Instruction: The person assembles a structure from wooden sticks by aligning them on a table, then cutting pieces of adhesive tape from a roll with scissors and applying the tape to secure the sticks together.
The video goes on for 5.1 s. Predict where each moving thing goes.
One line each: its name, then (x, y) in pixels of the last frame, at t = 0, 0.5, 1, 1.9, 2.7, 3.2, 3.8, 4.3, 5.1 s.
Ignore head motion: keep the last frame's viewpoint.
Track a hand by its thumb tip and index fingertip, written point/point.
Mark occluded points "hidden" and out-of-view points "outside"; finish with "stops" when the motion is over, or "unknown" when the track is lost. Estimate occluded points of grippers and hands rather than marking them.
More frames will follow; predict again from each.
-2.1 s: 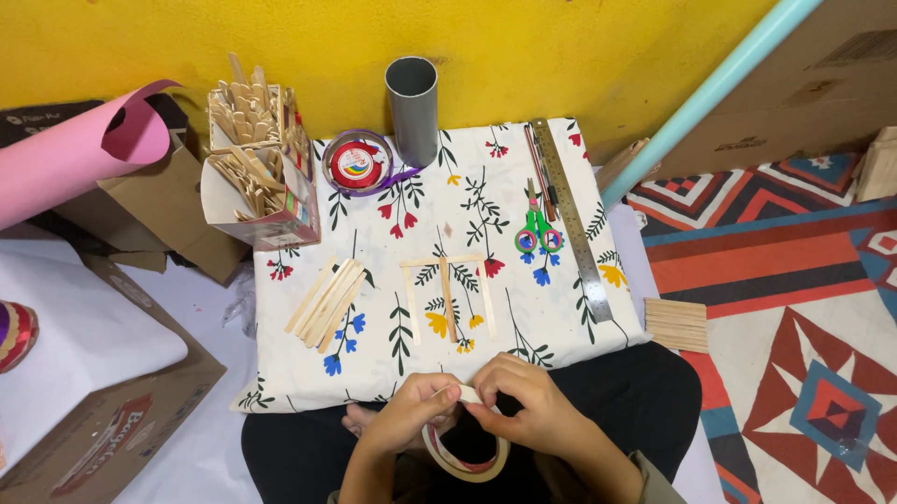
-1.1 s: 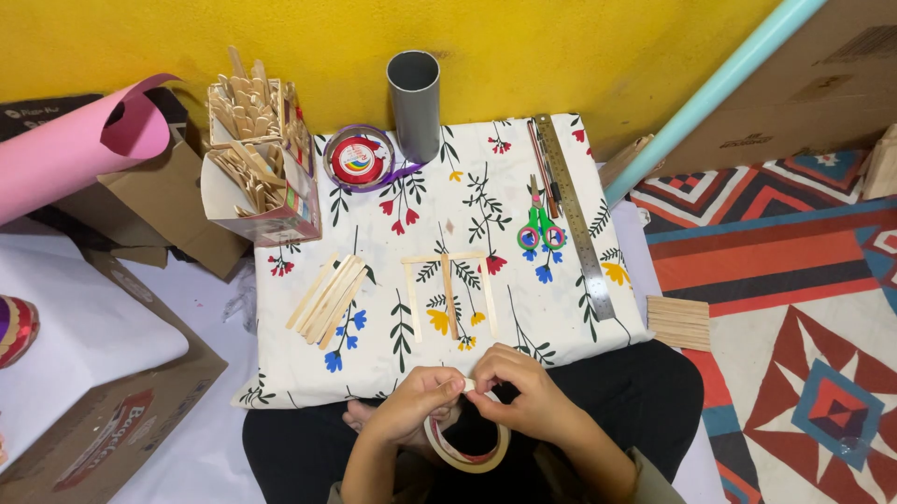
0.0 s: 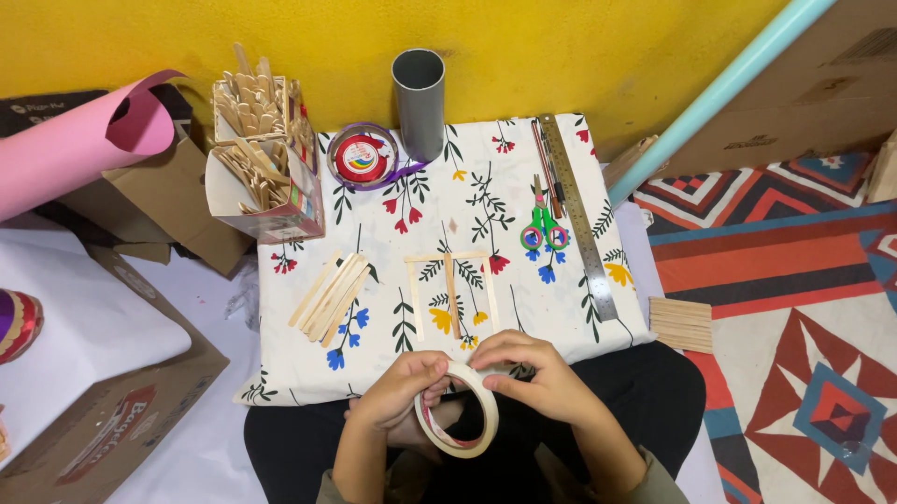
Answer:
white tape roll: (455, 410) (459, 396) (465, 388) (406, 332) (433, 340) (438, 350) (438, 351) (441, 351) (432, 349)
green-handled scissors: (541, 220) (541, 220) (541, 220) (535, 222) (498, 386) (497, 381) (499, 379) (496, 372) (501, 369)
left hand: (446, 365)/(458, 382) (445, 365)/(472, 334) (486, 389)/(483, 350) (414, 323)/(433, 332) (450, 345)/(450, 371) (462, 357)/(456, 383) (461, 358)/(458, 372) (457, 364)/(455, 371) (450, 359)/(462, 345)
right hand: (485, 387)/(474, 372) (466, 355)/(468, 347) (473, 358)/(477, 354) (527, 237)/(548, 230) (489, 445)/(477, 376) (488, 439)/(488, 391) (484, 432)/(496, 394) (475, 428)/(488, 358) (485, 425)/(483, 352)

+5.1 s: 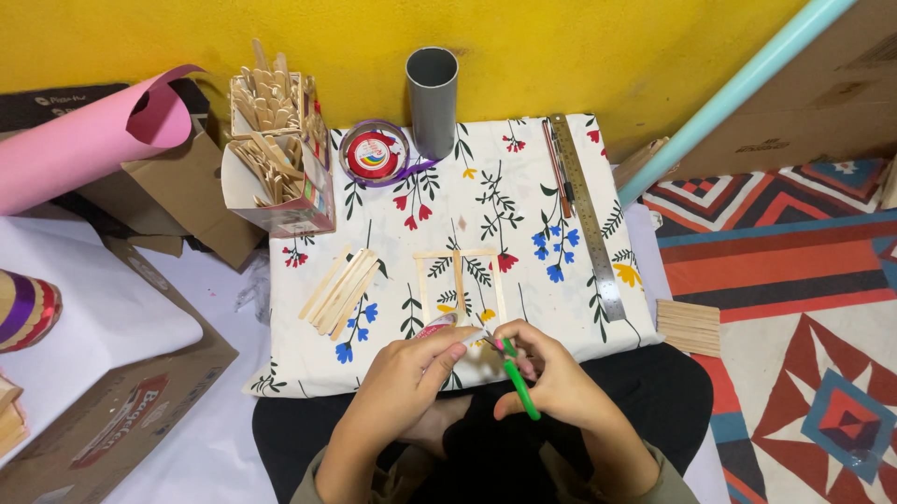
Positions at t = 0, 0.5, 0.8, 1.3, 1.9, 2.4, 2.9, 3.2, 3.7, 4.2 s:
white tape roll: (443, 340) (391, 271) (414, 279) (376, 228) stops
green-handled scissors: (510, 364) (539, 318) (563, 277) (546, 290) (534, 306) (527, 307) (558, 285) (563, 297) (562, 288) (562, 288)
small white tape piece: hidden hidden hidden hidden (492, 301) (488, 305) (443, 267) (460, 295) (491, 325) (496, 339)
left hand: (460, 352)/(472, 339) (426, 293)/(415, 257) (435, 293)/(427, 276) (412, 238)/(406, 221) (494, 300)/(496, 291) (494, 298)/(498, 295) (439, 291)/(444, 270) (451, 331)/(463, 295) (490, 367)/(494, 327) (479, 369)/(496, 339)
right hand: (493, 419)/(493, 348) (512, 358)/(542, 308) (564, 315)/(572, 264) (562, 322)/(553, 265) (561, 332)/(539, 279) (553, 334)/(533, 282) (575, 324)/(567, 271) (586, 334)/(574, 272) (503, 335)/(491, 329) (500, 342)/(496, 344)

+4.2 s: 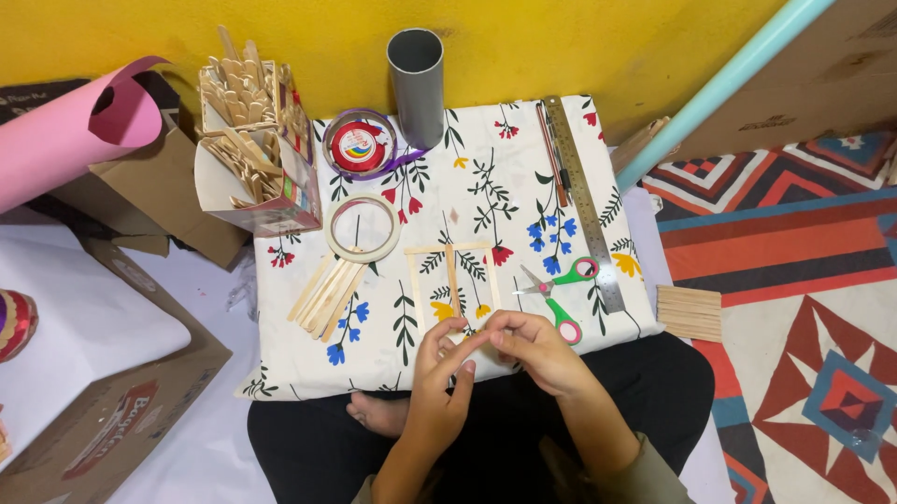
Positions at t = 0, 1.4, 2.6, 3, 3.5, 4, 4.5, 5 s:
darker brown wooden stick: (453, 284) (453, 284) (447, 296) (455, 306) (457, 307) (459, 305) (460, 310) (470, 350)
small white tape piece: (489, 335) hidden (455, 284) (463, 294) (463, 292) (463, 290) (461, 293) (472, 296)
left hand: (472, 367)/(489, 336) (443, 254)/(435, 251) (443, 303)/(439, 287) (459, 322)/(453, 301) (461, 322)/(454, 302) (463, 320)/(456, 302) (462, 320)/(459, 303) (471, 324)/(470, 308)
right hand: (494, 338)/(490, 339) (475, 242)/(473, 245) (460, 285)/(456, 282) (468, 301)/(470, 294) (470, 303)/(470, 295) (466, 300)/(471, 292) (467, 299)/(473, 294) (484, 302)/(471, 299)

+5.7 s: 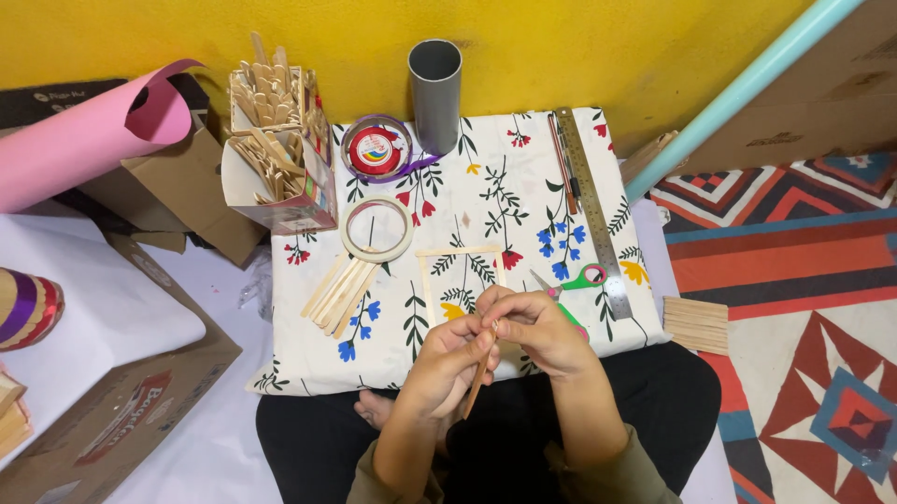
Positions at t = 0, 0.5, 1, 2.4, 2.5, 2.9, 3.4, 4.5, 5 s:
darker brown wooden stick: (479, 372) (484, 379) (490, 326) (499, 345) (498, 348) (494, 368) (480, 339) (465, 294) (466, 290)
small white tape piece: (492, 326) (496, 318) (500, 310) (505, 324) (504, 325) (509, 325) hidden hidden hidden
left hand: (487, 336)/(494, 333) (491, 333)/(502, 345) (495, 333)/(508, 334) (492, 343)/(502, 328) (490, 343)/(500, 330) (493, 343)/(502, 330) (479, 324)/(485, 305) (434, 265)/(445, 252) (443, 259)/(449, 257)
right hand: (496, 329)/(490, 327) (499, 324)/(496, 332) (505, 315)/(487, 306) (508, 338)/(517, 325) (505, 339)/(513, 330) (514, 340)/(523, 322) (514, 358)/(518, 352) (473, 307)/(467, 290) (472, 298)/(466, 277)

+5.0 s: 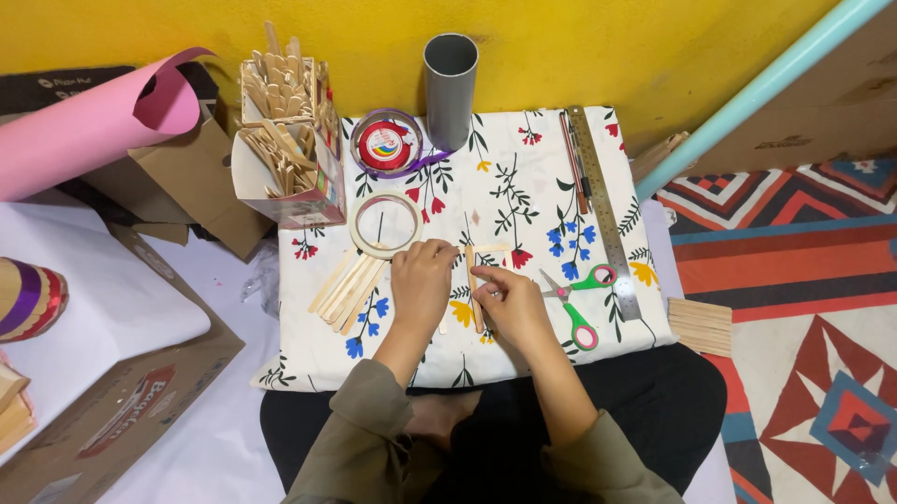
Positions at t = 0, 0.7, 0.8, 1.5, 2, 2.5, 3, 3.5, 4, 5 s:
white tape roll: (385, 223) (385, 223) (385, 223) (385, 223) (385, 223) (385, 223) (385, 223) (385, 223) (380, 223) (388, 319)
pale wooden stick: hidden hidden hidden hidden hidden hidden hidden (530, 322) (519, 307) (519, 307)
left hand: (451, 257)/(457, 254) (447, 253)/(459, 254) (448, 254)/(459, 254) (448, 253)/(467, 252) (447, 256)/(468, 255) (463, 260)/(470, 249) (471, 274)/(466, 252) (466, 275)/(461, 254) (422, 251)/(401, 222) (392, 319)/(369, 289)
right hand: (479, 296)/(474, 275) (484, 299)/(477, 276) (484, 298)/(477, 276) (480, 298)/(474, 275) (480, 300)/(483, 261) (480, 294)/(481, 253) (510, 271)/(520, 261) (505, 280)/(519, 286) (530, 282)/(542, 294) (584, 326)/(578, 294)

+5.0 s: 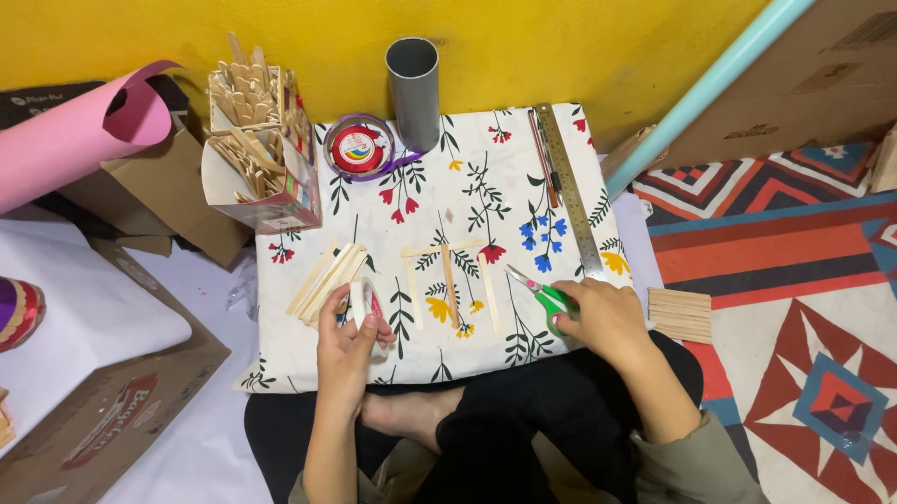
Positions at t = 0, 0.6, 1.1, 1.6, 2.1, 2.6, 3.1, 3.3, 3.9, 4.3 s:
white tape roll: (366, 316) (448, 357) (429, 356) (439, 348) (440, 350) (441, 350) (447, 350) (438, 337) (353, 294) (357, 296)
green-handled scissors: (547, 295) (494, 321) (498, 349) (483, 381) (482, 379) (485, 375) (485, 374) (491, 369) (506, 325) (493, 342)
left hand: (371, 317)/(348, 289) (468, 370)/(459, 324) (453, 338)/(455, 331) (465, 340)/(467, 342) (466, 342)/(466, 344) (464, 342)/(464, 342) (461, 350)/(473, 312) (457, 347)/(451, 300) (397, 309)/(387, 284) (467, 339)/(467, 327)
right hand: (562, 318)/(556, 287) (470, 332)/(489, 309) (486, 332)/(512, 310) (472, 435)/(489, 382) (474, 429)/(483, 386) (473, 424)/(494, 394) (489, 433)/(488, 380) (483, 426)/(491, 362) (505, 347)/(525, 298) (513, 367)/(514, 314)

